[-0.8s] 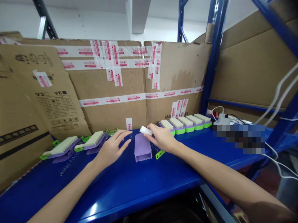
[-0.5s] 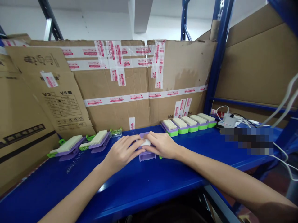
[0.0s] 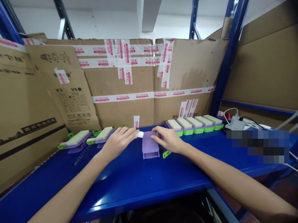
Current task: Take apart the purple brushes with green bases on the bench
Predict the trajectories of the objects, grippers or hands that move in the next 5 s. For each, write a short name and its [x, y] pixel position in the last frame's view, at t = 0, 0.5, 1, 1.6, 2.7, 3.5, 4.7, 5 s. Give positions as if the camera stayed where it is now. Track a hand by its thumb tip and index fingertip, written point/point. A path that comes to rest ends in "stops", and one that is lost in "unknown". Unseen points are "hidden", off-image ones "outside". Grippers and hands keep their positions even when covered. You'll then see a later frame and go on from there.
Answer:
small white block: [139, 134] [121, 135] [121, 136] [119, 134] stops
purple brush with white bristles: [150, 145] [150, 145] [150, 145] [150, 145] [150, 145] [147, 141] [142, 138] [142, 138]
green end cap with metal spring: [167, 154] [167, 154] [167, 154] [167, 154] [167, 154] [165, 151] [163, 135] [159, 150]
left hand: [135, 137]/[139, 132] [117, 134]/[119, 133] [116, 137]/[120, 136] [116, 138]/[119, 139] [146, 152]/[148, 135] [146, 153]/[150, 136] [128, 138]/[136, 128] [140, 139]/[141, 124]
right hand: [152, 137]/[152, 134] [154, 133]/[154, 131] [154, 133]/[154, 131] [154, 134]/[154, 132] [159, 138]/[154, 133] [159, 142]/[157, 135] [160, 122]/[161, 119] [151, 138]/[148, 133]

